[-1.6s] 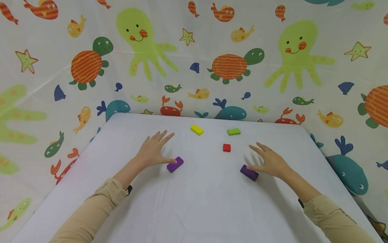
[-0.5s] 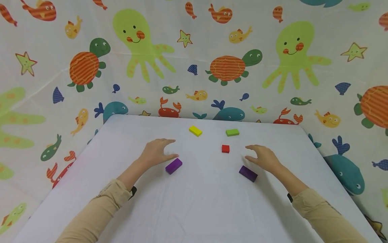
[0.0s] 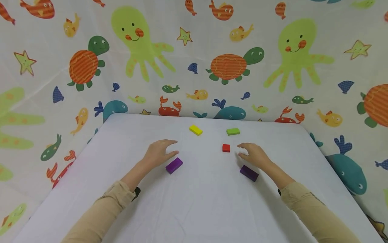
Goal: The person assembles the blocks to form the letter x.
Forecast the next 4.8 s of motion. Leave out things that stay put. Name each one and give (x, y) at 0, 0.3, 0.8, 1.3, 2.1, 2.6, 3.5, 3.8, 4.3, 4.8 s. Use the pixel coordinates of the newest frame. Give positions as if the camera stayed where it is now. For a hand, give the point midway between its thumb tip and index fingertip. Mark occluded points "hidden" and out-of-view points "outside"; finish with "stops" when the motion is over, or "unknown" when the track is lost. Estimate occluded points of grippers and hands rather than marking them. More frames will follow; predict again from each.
small red square block: (226, 148) (226, 148) (226, 148) (226, 148) (226, 148) (226, 148) (217, 150) (213, 151) stops
left hand: (174, 148) (174, 148) (174, 150) (175, 152) (175, 154) (175, 156) stops
right hand: (236, 152) (232, 150) (227, 149) (225, 148) (223, 149) (224, 149) (214, 152) (212, 154) (209, 156) (209, 157)

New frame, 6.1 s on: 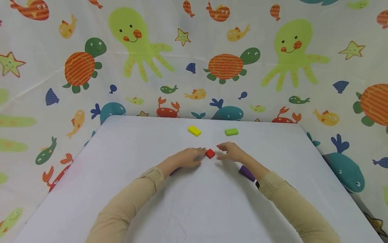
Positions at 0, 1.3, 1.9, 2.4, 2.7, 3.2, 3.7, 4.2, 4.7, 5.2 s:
dark purple rectangular block: (247, 173) (246, 177) (246, 177) (245, 176) (238, 172) (227, 167) (219, 163) (215, 162) stops
right hand: (214, 152) (242, 176) (242, 178) (241, 176) (234, 173) (223, 167) (215, 164) (212, 163) stops

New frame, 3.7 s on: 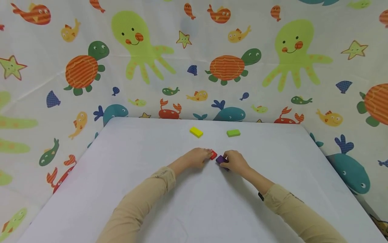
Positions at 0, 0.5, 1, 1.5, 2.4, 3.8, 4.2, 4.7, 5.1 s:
left hand: (206, 158) (205, 158) (206, 158) (206, 158) (206, 159) (207, 158) (207, 158) (206, 158) (193, 153)

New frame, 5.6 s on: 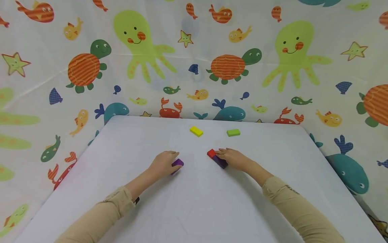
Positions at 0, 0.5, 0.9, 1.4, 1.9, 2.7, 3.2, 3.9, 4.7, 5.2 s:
purple rectangular block: (177, 165) (177, 165) (176, 165) (176, 165) (178, 166) (188, 166) (194, 164) (200, 161) (205, 159) (206, 158)
left hand: (176, 161) (174, 165) (172, 167) (172, 169) (174, 169) (183, 170) (190, 167) (196, 165) (200, 163) (201, 163)

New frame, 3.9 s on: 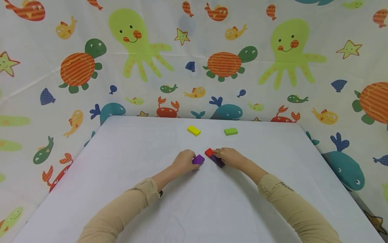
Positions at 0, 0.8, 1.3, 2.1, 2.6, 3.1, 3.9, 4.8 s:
left hand: (194, 164) (198, 162) (198, 162) (199, 162) (199, 162) (199, 163) (204, 160) (204, 159)

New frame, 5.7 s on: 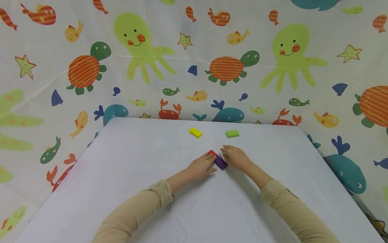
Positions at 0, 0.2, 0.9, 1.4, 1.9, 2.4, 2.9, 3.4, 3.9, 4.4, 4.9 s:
right hand: (219, 153) (219, 152) (221, 147) (221, 145) (225, 140) (228, 134) (231, 133) stops

